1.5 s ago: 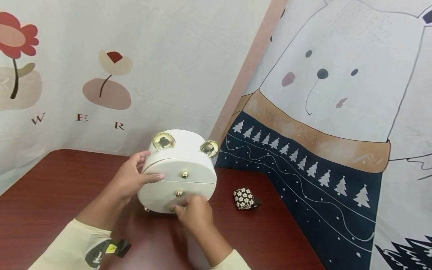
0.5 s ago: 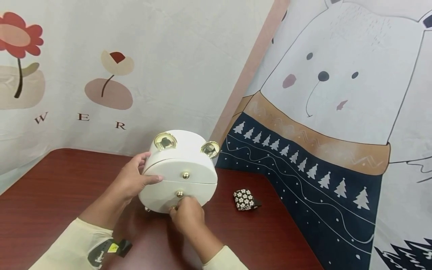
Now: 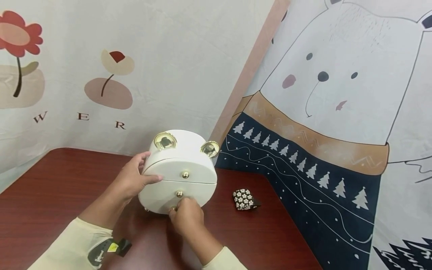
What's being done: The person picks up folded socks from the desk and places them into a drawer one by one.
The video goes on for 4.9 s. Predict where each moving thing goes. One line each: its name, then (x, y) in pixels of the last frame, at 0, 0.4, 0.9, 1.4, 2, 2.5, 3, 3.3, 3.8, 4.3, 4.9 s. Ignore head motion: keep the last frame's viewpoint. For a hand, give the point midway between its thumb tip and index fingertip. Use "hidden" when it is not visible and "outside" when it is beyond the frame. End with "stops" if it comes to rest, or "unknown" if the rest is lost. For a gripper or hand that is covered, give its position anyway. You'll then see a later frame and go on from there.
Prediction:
white drawer with gold knob: (172, 206) (172, 208) (172, 211) (172, 215) (173, 218) (173, 219) (173, 219) (172, 221) stops
right hand: (168, 216) (167, 219) (168, 226) (170, 234) (171, 239) (171, 240) (170, 242) (169, 245) (170, 249) (165, 253) (180, 227)

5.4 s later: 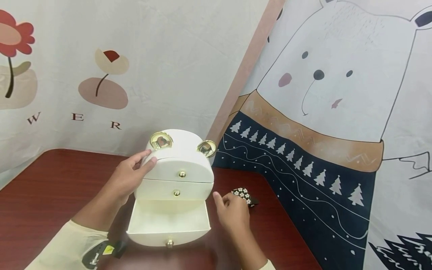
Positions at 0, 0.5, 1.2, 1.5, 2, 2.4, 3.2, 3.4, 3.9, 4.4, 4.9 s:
folded black floral socks: (242, 197) (242, 197) (239, 198) (239, 198) (238, 197) (237, 198) (235, 201) (235, 200) (231, 200) (228, 202) (225, 205)
right hand: (210, 201) (230, 190) (236, 189) (234, 190) (232, 195) (232, 195) (230, 199) (230, 200) (224, 199) (223, 203) (218, 207)

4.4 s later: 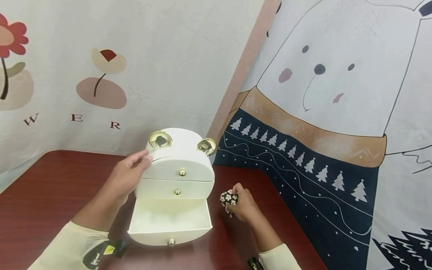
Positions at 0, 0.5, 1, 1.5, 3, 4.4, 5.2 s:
folded black floral socks: (229, 201) (226, 204) (217, 206) (201, 209) (172, 220) (171, 210) (171, 210)
right hand: (224, 202) (219, 206) (208, 207) (191, 211) (167, 235) (164, 246) (167, 232)

